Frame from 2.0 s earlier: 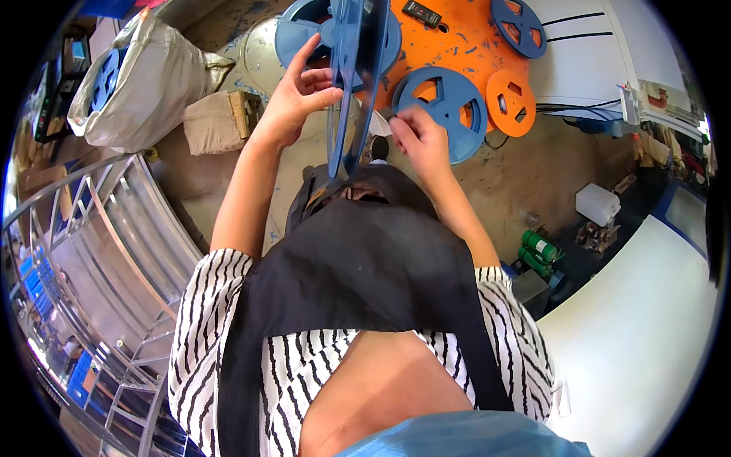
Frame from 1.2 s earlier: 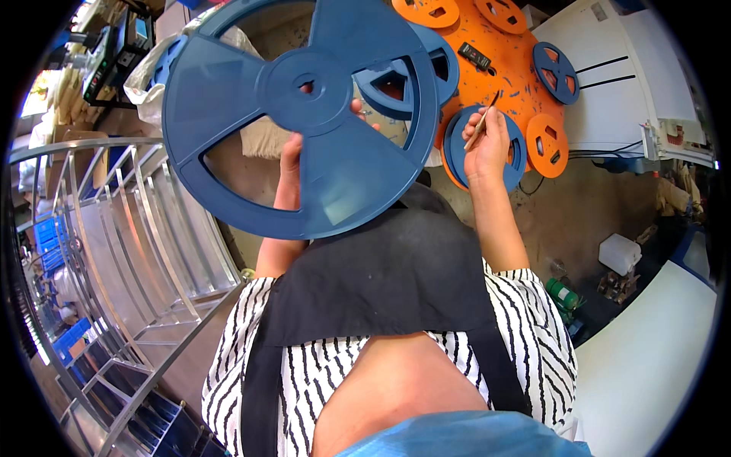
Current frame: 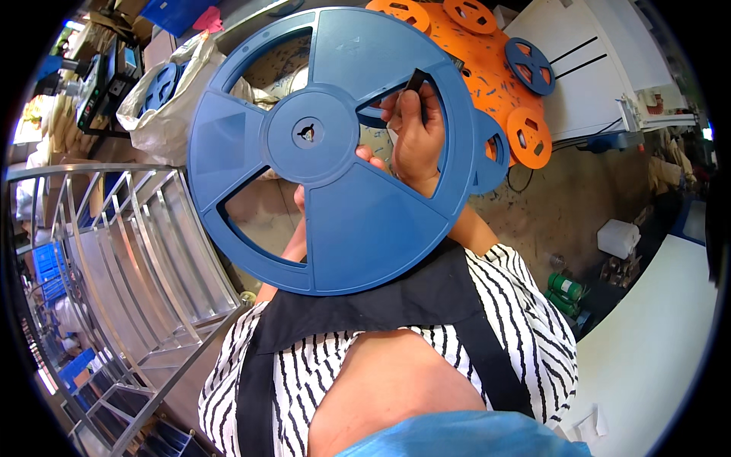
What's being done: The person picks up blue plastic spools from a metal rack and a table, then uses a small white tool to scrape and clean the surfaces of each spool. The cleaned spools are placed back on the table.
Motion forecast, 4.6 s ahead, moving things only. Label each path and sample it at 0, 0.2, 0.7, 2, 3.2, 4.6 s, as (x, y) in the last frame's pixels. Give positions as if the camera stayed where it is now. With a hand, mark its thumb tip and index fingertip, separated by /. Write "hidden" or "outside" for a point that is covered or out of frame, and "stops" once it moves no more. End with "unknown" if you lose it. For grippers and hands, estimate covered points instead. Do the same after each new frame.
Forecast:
blue plastic spool: (311, 136) (311, 135) (285, 119) (294, 121) (310, 90) (335, 85)
small scraper knife with pale handle: (412, 87) (371, 109) (407, 120) (355, 148) (463, 160) (502, 122)
left hand: (288, 190)/(343, 135) (294, 188)/(350, 134) (313, 117)/(308, 80) (335, 127)/(332, 90) (315, 126)/(354, 90) (327, 123)/(300, 63)
right hand: (400, 94)/(397, 94) (371, 116)/(371, 114) (394, 99)/(393, 104) (353, 140)/(366, 154) (478, 138)/(468, 141) (510, 113)/(503, 110)

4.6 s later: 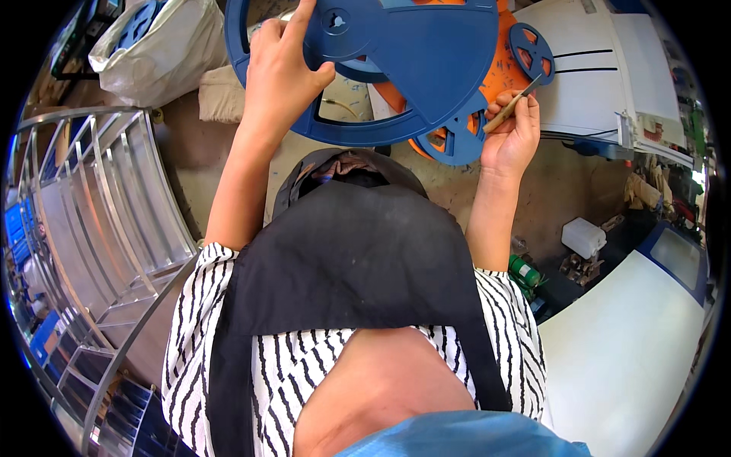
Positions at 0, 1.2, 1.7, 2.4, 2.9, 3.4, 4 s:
blue plastic spool: (340, 25) (545, 104) (498, 108) (407, 119) stops
blue plastic spool: (381, 24) (381, 24) (381, 24) (348, 24) (324, 29) (244, 75) (229, 100)
small scraper knife with pale handle: (513, 104) (494, 187) (473, 188) (469, 209) (420, 155) (296, 126) (291, 139)
left hand: (324, 64)/outside (325, 76)/(312, 49) (287, 62)/(274, 32) (290, 55)/(313, 22) (305, 71)/(306, 21) (272, 117)/(257, 45) (255, 135)/(234, 55)
right hand: (524, 98)/(517, 92) (493, 171)/(493, 171) (470, 173)/(472, 174) (464, 202)/(465, 199) (424, 158)/(415, 153) (300, 131)/(304, 127) (295, 147)/(297, 143)

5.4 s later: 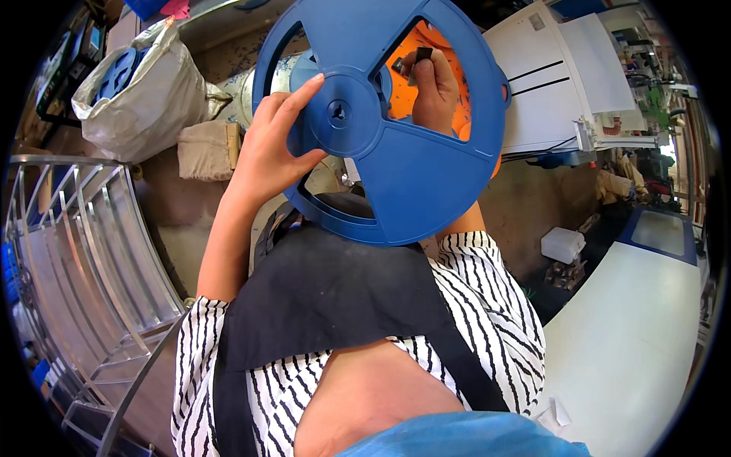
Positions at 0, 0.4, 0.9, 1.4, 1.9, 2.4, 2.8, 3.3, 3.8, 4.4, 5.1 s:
blue plastic spool: (345, 112) (332, 121) (356, 122) (358, 123) (368, 113) (249, 85) (263, 98) (301, 112) (330, 106) (411, 68) (462, 148)
small scraper knife with pale handle: (420, 59) (441, 125) (448, 146) (449, 147) (440, 124) (416, 112) (367, 82) (347, 98) (363, 99) (448, 197) (454, 185)
left hand: (317, 150)/(324, 78) (300, 157)/(302, 85) (319, 158)/(325, 80) (320, 159)/(328, 82) (335, 151)/(331, 73) (232, 138)/(293, 99) (223, 165)/(299, 119) (271, 162)/(318, 126) (283, 150)/(337, 122) (367, 92)/(409, 95) (440, 166)/(439, 134)
right hand: (423, 58)/(408, 62) (444, 115)/(426, 127) (456, 128)/(452, 117) (455, 126)/(448, 119) (458, 115)/(448, 112) (429, 89)/(415, 93) (367, 86)/(357, 86) (345, 105)/(338, 111) (363, 104)/(357, 108) (462, 181)/(455, 183) (446, 186)/(450, 185)

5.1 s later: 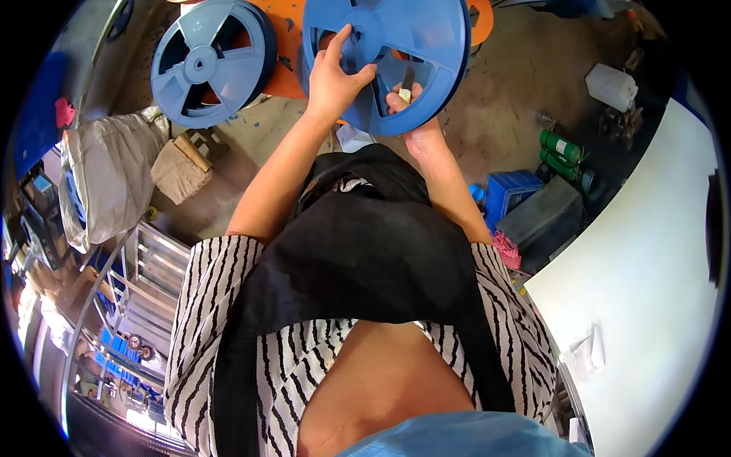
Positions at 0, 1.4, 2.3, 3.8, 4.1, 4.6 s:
blue plastic spool: (371, 43) (351, 70) (340, 96) stops
blue plastic spool: (203, 64) (203, 64) (181, 103) (155, 387) (151, 388) (146, 405)
small scraper knife with pale handle: (405, 87) (458, 85) (407, 119) (207, 245) (200, 242) (185, 236)
left hand: (372, 70)/(346, 29) (364, 92)/(366, 56) (201, 116)/(181, 79) (160, 334)/(174, 309) (157, 333)/(176, 308) (151, 344)/(166, 318)
right hand: (391, 97)/(401, 87) (452, 84)/(451, 78) (406, 102)/(402, 93) (222, 229)/(213, 238) (206, 249)/(200, 260) (194, 242)/(199, 236)

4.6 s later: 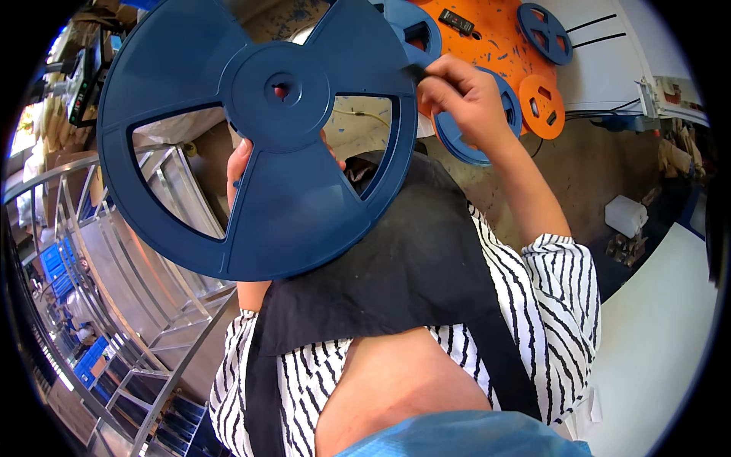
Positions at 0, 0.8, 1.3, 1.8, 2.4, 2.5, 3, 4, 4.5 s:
blue plastic spool: (278, 94) (295, 115) (294, 92) (300, 88) (268, 88) (251, 90) (297, 123) (254, 79) (295, 68)
small scraper knife with pale handle: (420, 75) (399, 79) (425, 66) (334, 154) (364, 87) (352, 72) (304, 12) (420, 49) (448, 39)
left hand: (244, 136)/(314, 118) (259, 160)/(330, 137) (273, 134)/(336, 112) (299, 132)/(314, 91) (261, 134)/(317, 97) (239, 135)/(316, 105) (262, 155)/(349, 141) (302, 87)/(302, 44) (313, 101)/(277, 56)
right hand: (423, 84)/(431, 84) (388, 99)/(394, 89) (403, 84)/(408, 72) (348, 148)/(360, 140) (387, 85)/(385, 83) (485, 12)/(473, 11) (299, 2)/(299, 5) (421, 26)/(414, 29) (445, 31)/(423, 28)

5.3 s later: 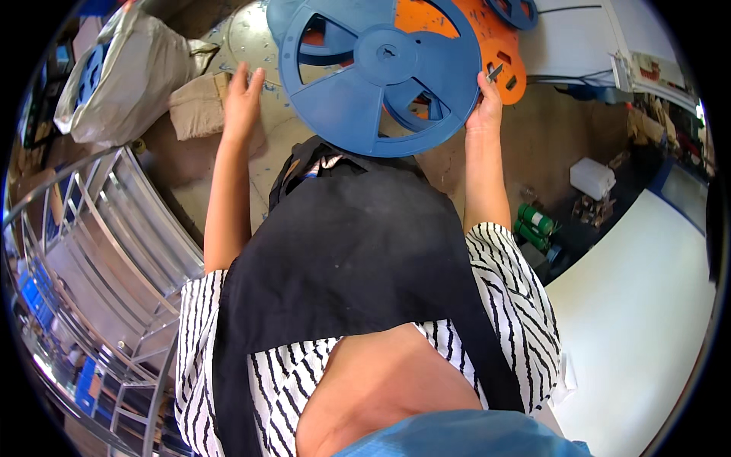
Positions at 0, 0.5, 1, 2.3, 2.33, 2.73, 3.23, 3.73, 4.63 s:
blue plastic spool: (386, 55) (471, 51) (393, 108) stops
blue plastic spool: (326, 29) (326, 29) (330, 7) (268, 20) (264, 23) (232, 36) (214, 53) (213, 76) (239, 74)
small scraper knife with pale handle: (492, 75) (498, 121) (503, 128) (313, 117) (313, 111) (303, 118) (325, 91) (362, 51) (373, 96)
left hand: (261, 68)/(252, 59) (383, 97)/(378, 90) (319, 40)/(314, 21) (289, 72)/(275, 16) (286, 74)/(272, 18) (264, 86)/(249, 24) (253, 105)/(235, 31) (218, 102)/(220, 37) (228, 104)/(243, 41)
right hand: (481, 72)/(477, 66) (487, 119)/(489, 119) (495, 124)/(493, 123) (317, 117)/(320, 101) (316, 119)/(316, 99) (306, 124)/(305, 98) (341, 55)/(343, 50) (357, 48)/(372, 55) (372, 96)/(381, 95)

